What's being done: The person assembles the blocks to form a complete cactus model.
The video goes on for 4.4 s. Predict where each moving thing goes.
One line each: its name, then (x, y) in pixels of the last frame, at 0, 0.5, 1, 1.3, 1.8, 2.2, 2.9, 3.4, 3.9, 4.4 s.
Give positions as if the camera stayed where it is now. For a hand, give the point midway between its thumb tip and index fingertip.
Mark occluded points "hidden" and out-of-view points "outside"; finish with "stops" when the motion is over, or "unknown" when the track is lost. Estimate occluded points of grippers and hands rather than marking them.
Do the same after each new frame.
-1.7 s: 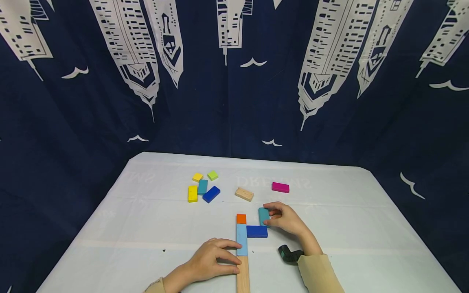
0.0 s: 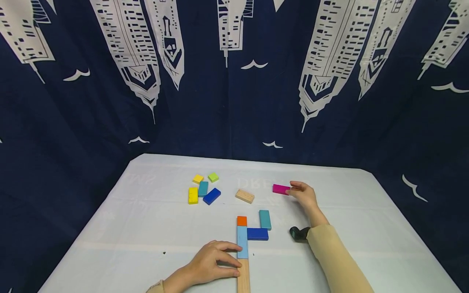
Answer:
magenta rectangular block: (281, 190) (279, 190) (278, 193) (274, 196) (268, 199) (267, 199) (264, 202) stops
right hand: (294, 187) (288, 192) (286, 195) (281, 198) (275, 201) (274, 195) (269, 198) stops

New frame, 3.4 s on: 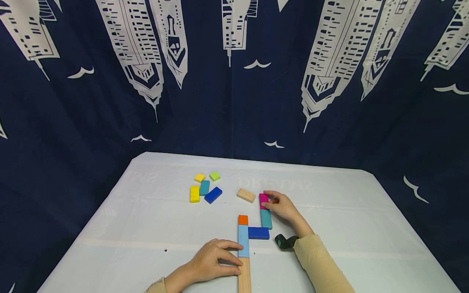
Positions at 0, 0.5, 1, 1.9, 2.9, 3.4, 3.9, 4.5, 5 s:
right hand: (268, 198) (269, 198) (272, 199) (257, 233) (249, 274) (249, 274) unknown

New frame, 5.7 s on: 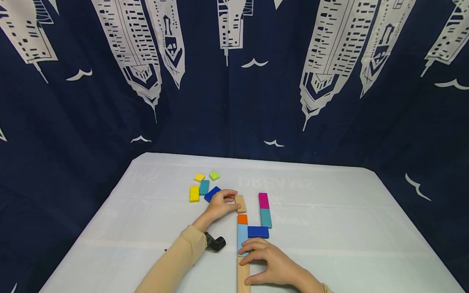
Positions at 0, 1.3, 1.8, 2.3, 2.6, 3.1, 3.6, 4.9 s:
dark blue rectangular block: (212, 194) (212, 194) (212, 194) (212, 194) (213, 193) (217, 194) (219, 194) (231, 188)
left hand: (244, 199) (247, 203) (246, 203) (233, 193) (223, 190) (223, 191) (226, 191) (238, 186)

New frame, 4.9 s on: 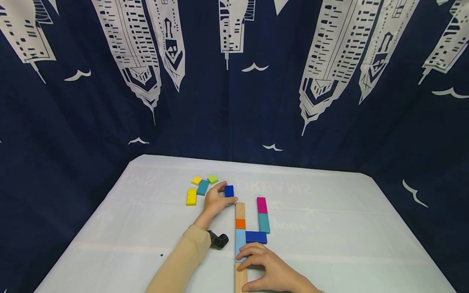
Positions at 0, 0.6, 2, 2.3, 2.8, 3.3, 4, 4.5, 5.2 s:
dark blue rectangular block: (229, 192) (239, 192) stops
left hand: (236, 190) (247, 189) (246, 191) (245, 189) (220, 179) (198, 184) (198, 191) stops

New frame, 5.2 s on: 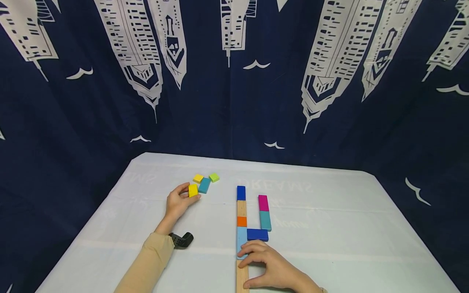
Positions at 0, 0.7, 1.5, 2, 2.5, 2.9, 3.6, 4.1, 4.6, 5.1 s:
yellow rectangular block: (193, 191) (209, 190) (224, 202) (225, 204) (227, 205) stops
left hand: (199, 189) (214, 190) (229, 199) (229, 203) (230, 204) (231, 205) (230, 198) (207, 174) (202, 175) (202, 178)

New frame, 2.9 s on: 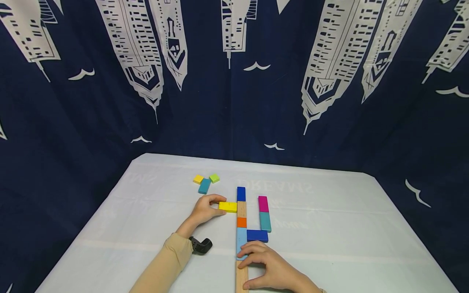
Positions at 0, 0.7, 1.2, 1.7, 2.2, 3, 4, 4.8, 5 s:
small yellow square block: hidden hidden hidden (200, 179) (199, 178) (197, 177) (232, 177) (239, 183) (238, 183)
left hand: (231, 206) (230, 199) (207, 175) (202, 176) (202, 179) (201, 177) (235, 177) (242, 182) (242, 181)

